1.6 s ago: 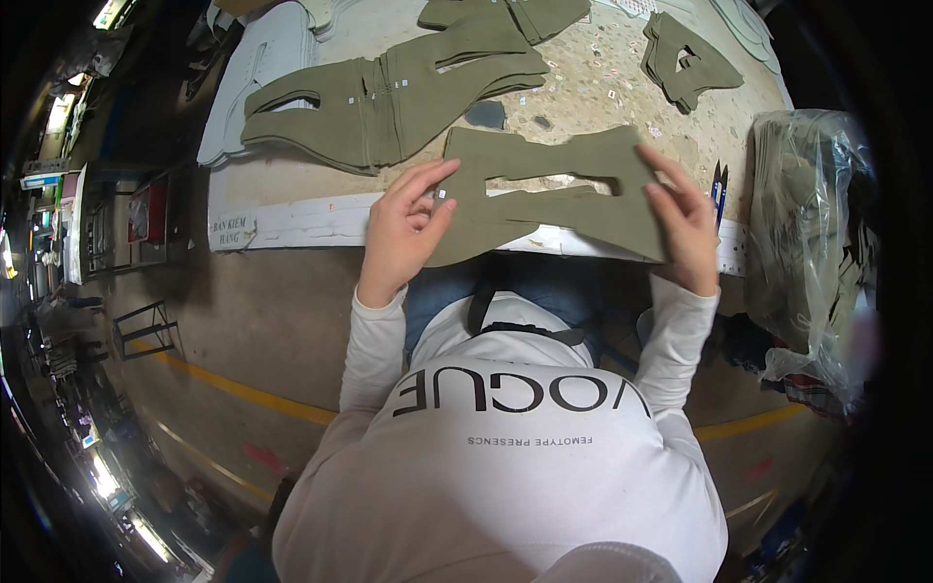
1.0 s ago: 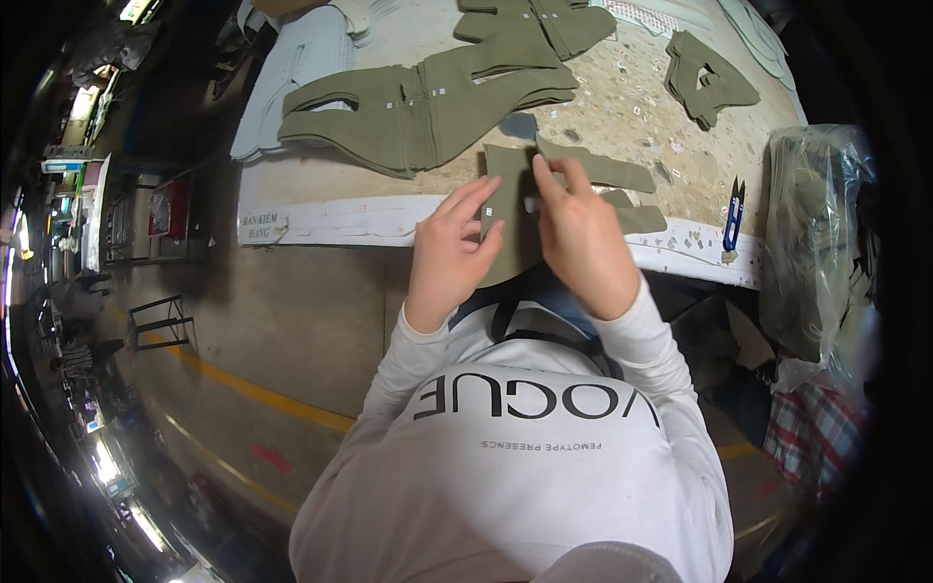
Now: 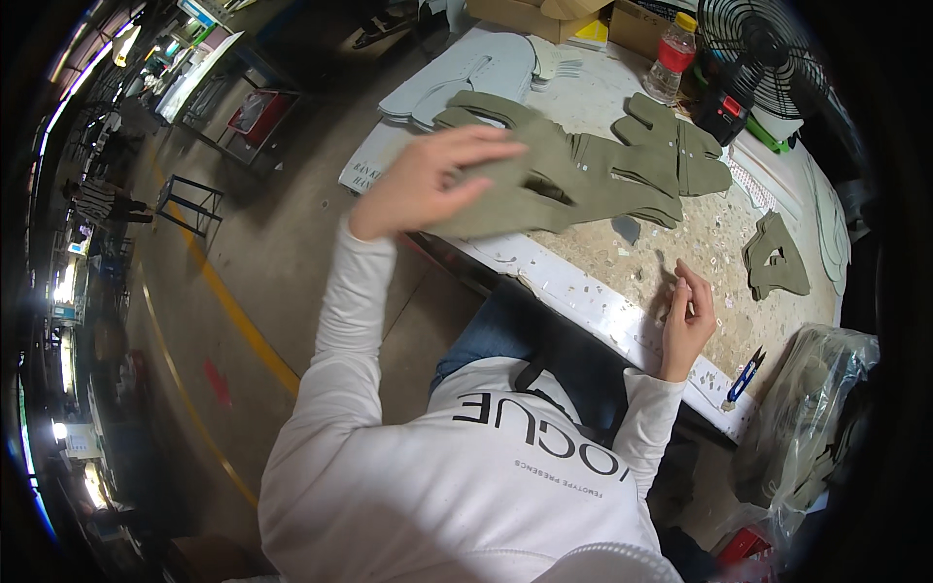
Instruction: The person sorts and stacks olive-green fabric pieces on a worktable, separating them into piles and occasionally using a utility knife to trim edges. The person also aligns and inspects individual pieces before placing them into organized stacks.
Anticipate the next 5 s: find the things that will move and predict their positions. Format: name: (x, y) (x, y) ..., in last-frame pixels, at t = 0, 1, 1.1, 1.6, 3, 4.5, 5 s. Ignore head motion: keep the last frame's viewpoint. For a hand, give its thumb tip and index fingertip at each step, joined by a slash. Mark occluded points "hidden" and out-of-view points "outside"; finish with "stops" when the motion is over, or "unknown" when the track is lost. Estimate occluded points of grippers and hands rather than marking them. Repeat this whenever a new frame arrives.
blue thread snips: (745, 376) (745, 376) (745, 376) (745, 376) (745, 376) (737, 368) (703, 354)
layered olive fabric set: (499, 187) (384, 163) stops
long forked olive fabric piece: (598, 178) (598, 178) (605, 174) (658, 180) (671, 322) (656, 333) (653, 332)
long forked olive fabric piece: (521, 148) (521, 148) (521, 148) (524, 142) (545, 151) stops
left hand: (474, 186)/(511, 150) (519, 205)/(526, 177) (519, 209)/(523, 182) (515, 164)/(514, 160) (642, 344)/(668, 296) (709, 325)/(711, 307) (712, 313)/(717, 311)
right hand: (682, 280)/(679, 262) (596, 223)/(588, 195) (587, 222)/(584, 200) (705, 166)/(697, 162) (748, 347)/(728, 303) (739, 371)/(736, 370) (707, 351)/(702, 353)

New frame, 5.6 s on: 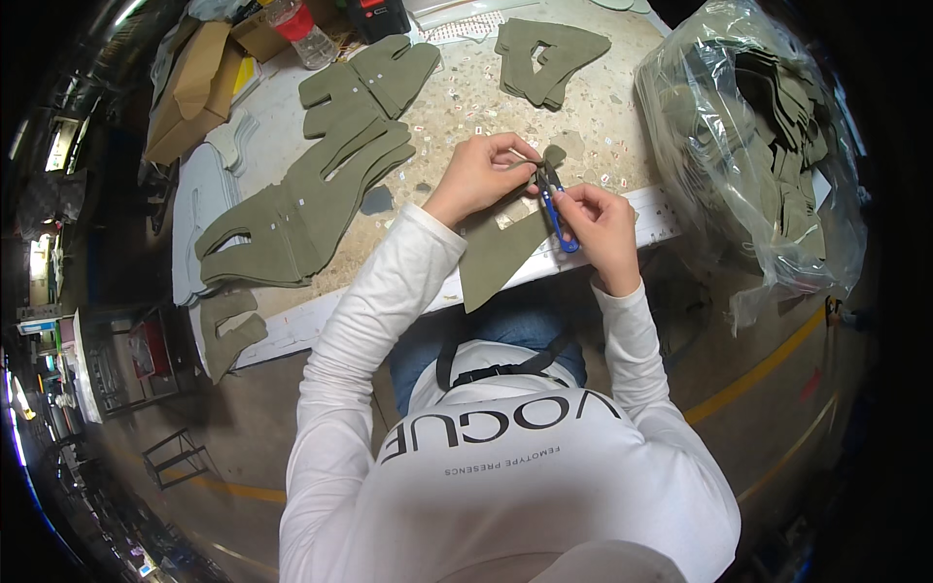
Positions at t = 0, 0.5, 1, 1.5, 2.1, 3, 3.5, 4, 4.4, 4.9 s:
blue thread snips: (554, 207) (619, 176) (620, 184) stops
long forked olive fabric piece: (496, 239) (497, 238) (492, 223) (494, 205) (487, 213) (487, 212) (481, 202) (468, 226) (472, 228) (471, 233)
long forked olive fabric piece: (259, 238) (259, 238) (259, 238) (259, 238) (241, 236) (401, 256) (405, 259) (417, 253) stops
left hand: (530, 168)/(534, 160) (531, 155)/(530, 137) (276, 234)/(274, 226) (299, 261)/(284, 259) (267, 246)/(258, 244) (459, 316)/(441, 272) (440, 316)/(433, 296) (446, 312)/(470, 317) (469, 305)/(489, 310) (451, 307)/(479, 319)
right hand: (555, 196)/(554, 205) (610, 174)/(614, 156) (487, 240)/(478, 188) (465, 259)/(452, 210) (475, 301)/(463, 269) (497, 287)/(473, 269) (502, 279)/(458, 250) (492, 313)/(464, 270) (539, 203)/(530, 165) (486, 247)/(468, 196)

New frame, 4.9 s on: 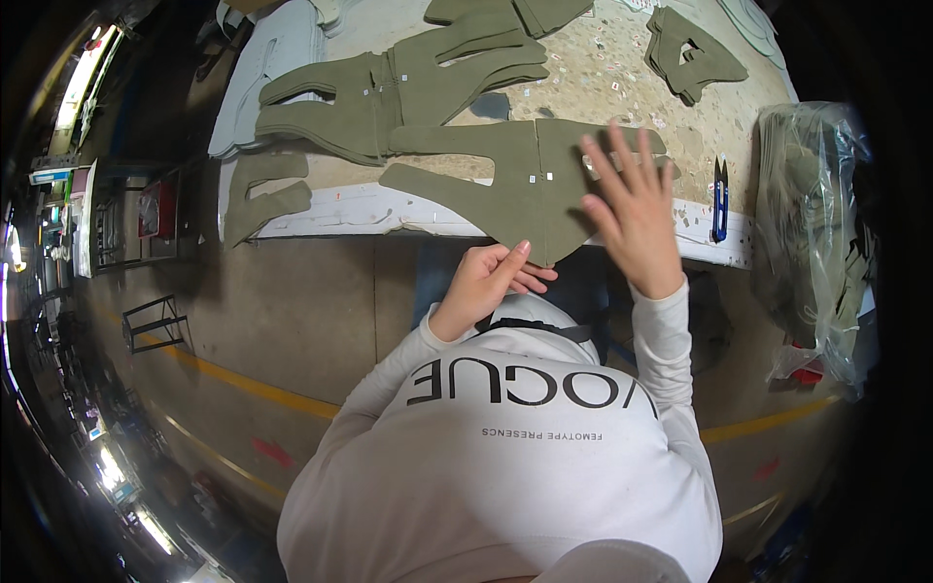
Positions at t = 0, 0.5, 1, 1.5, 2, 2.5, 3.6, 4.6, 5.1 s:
long forked olive fabric piece: (567, 178) (570, 178) (570, 178) (570, 178) (570, 178) (570, 178) (570, 178) (633, 167) (632, 175)
short notched olive fabric piece: hidden outside outside outside (471, 2) outside (516, 169) (515, 187) (504, 148)
short notched olive fabric piece: hidden outside outside outside outside outside (578, 167) (568, 184) (581, 175)
left hand: (526, 242)/(543, 265) (389, 63)/(405, 67) (439, 13)/(421, 3) outside outside outside (488, 193)/(486, 165) (507, 232)/(502, 203) (571, 187)/(568, 155)
right hand: (582, 197)/(586, 141) (583, 153)/(581, 103) outside (580, 2)/outside outside outside (592, 206)/(600, 168) (583, 253)/(586, 216) (597, 248)/(596, 216)

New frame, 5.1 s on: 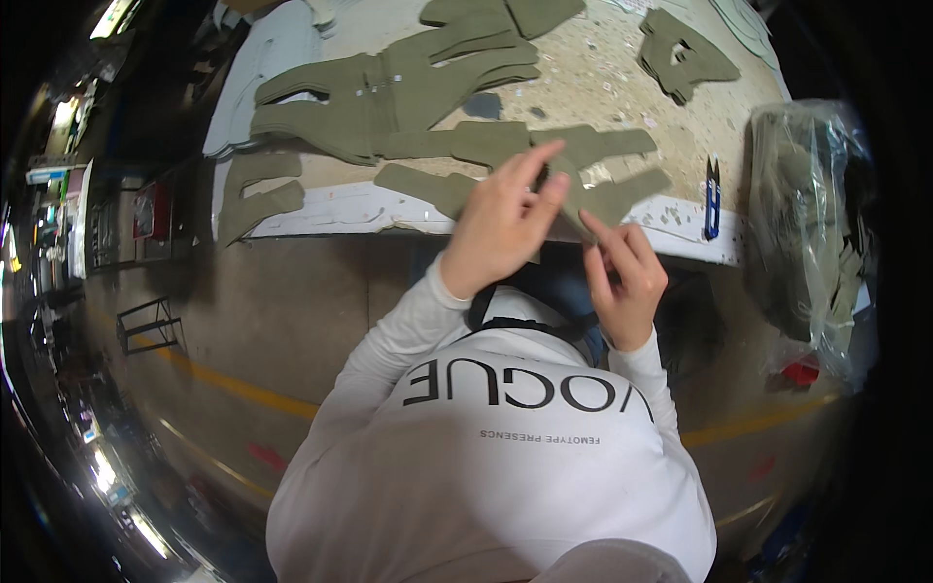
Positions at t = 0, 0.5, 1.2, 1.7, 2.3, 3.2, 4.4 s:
long forked olive fabric piece: (624, 173) (453, 172) (566, 187) (549, 187) (512, 196) (548, 190) (306, 196)
long forked olive fabric piece: (427, 168) (427, 168) (584, 188) (661, 214) (523, 157) (609, 159) (245, 191)
short notched olive fabric piece: (496, 147) (504, 182) (646, 204) (720, 206) (595, 186) hidden hidden
short notched olive fabric piece: (571, 172) (394, 178) (498, 179) (475, 179) (472, 181) (479, 194) hidden
long forked olive fabric piece: hidden (423, 82) (423, 82) (547, 194) (424, 80) stops
left hand: (562, 185)/(560, 154) (375, 189)/(390, 142) (477, 196)/(493, 153) (434, 197)/(435, 164) (427, 201)/(434, 177) (454, 210)/(458, 167) (221, 203)/(228, 166)
right hand: (589, 246)/(588, 214) (559, 234)/(560, 200) (673, 223)/(666, 181) (754, 219)/(748, 161) (613, 185)/(610, 139) (624, 168)/(608, 110) (568, 128)/(558, 107)

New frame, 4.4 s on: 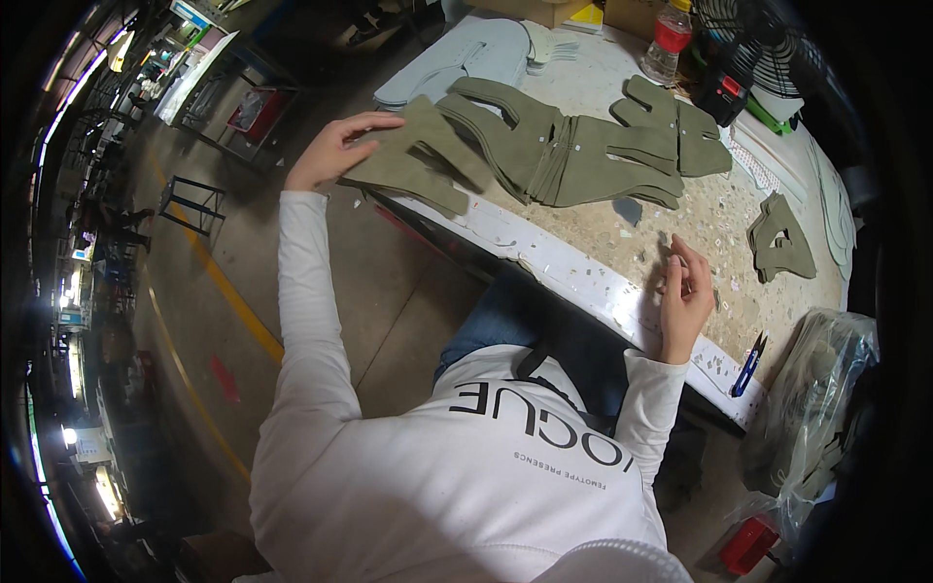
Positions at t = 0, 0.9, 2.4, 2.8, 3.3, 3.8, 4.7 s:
long forked olive fabric piece: (598, 159) (605, 154) (679, 293) (673, 294) (665, 300) (671, 296) (673, 304)
long forked olive fabric piece: (518, 137) (518, 126) (631, 264) (633, 266) (633, 267) (632, 266) (635, 277)
left hand: (373, 147)/(399, 122) (522, 186)/(527, 168) (612, 338)/(633, 329) (612, 350)/(631, 332) (609, 351)/(634, 330) (595, 333)/(623, 326) (625, 116)/(608, 100)
right hand: (674, 259)/(675, 239) (579, 200)/(574, 178) (655, 351)/(656, 339) (638, 357)/(647, 337) (701, 315)/(723, 287) (653, 364)/(665, 331) (718, 145)/(729, 143)

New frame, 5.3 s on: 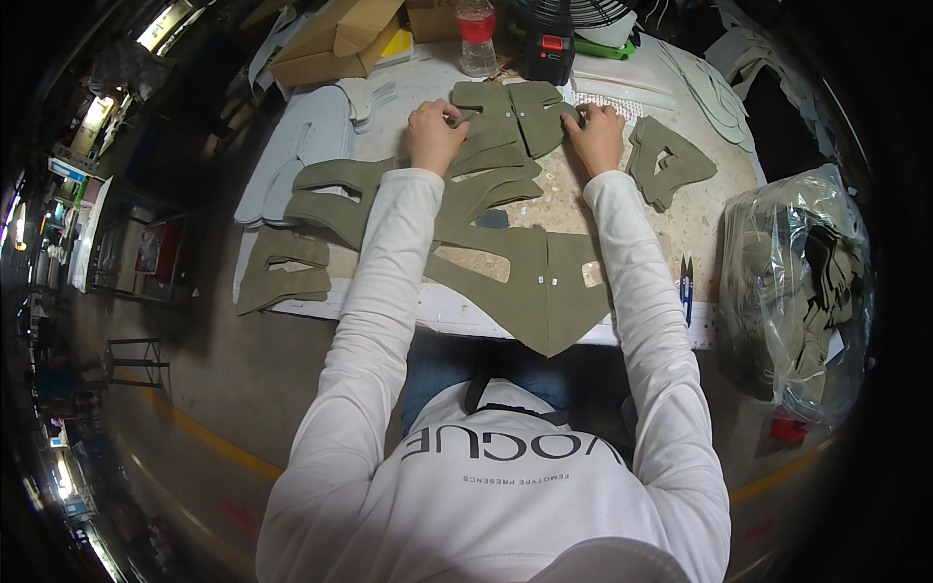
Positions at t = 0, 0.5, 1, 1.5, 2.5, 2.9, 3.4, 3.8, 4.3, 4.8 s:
long forked olive fabric piece: (573, 283) (573, 283) (573, 283) (573, 283) (613, 299) (488, 270) (516, 287) (508, 284) (495, 291) (529, 291)
long forked olive fabric piece: (520, 278) (520, 278) (520, 278) (520, 278) (520, 278) (520, 278) (600, 297) (488, 261) (484, 305) (605, 265)
short notched olive fabric piece: (488, 114) (411, 91) (501, 226) (522, 282) (516, 251) (521, 285) (655, 291) (596, 285) (559, 293) hidden
short notched olive fabric piece: (541, 117) (554, 119) (617, 220) (571, 288) (567, 291) (427, 265) (449, 286) (449, 285) (448, 286) (466, 304)
left hand: (467, 122)/(450, 114) (391, 86)/(379, 66) (482, 247)/(475, 196) (505, 325)/(503, 283) (553, 299)/(561, 267) (409, 272)/(426, 235) (433, 294)/(439, 255) (415, 288)/(416, 266) (433, 295)/(438, 259) (448, 319)/(448, 280)
right hand: (566, 117)/(579, 112) (575, 93)/(569, 80) (640, 237)/(645, 197) (587, 328)/(600, 284) (568, 352)/(565, 334) (559, 319)/(557, 291) (678, 295)/(677, 236) (629, 304)/(626, 229) (581, 299)/(576, 259) (590, 268)/(576, 222)

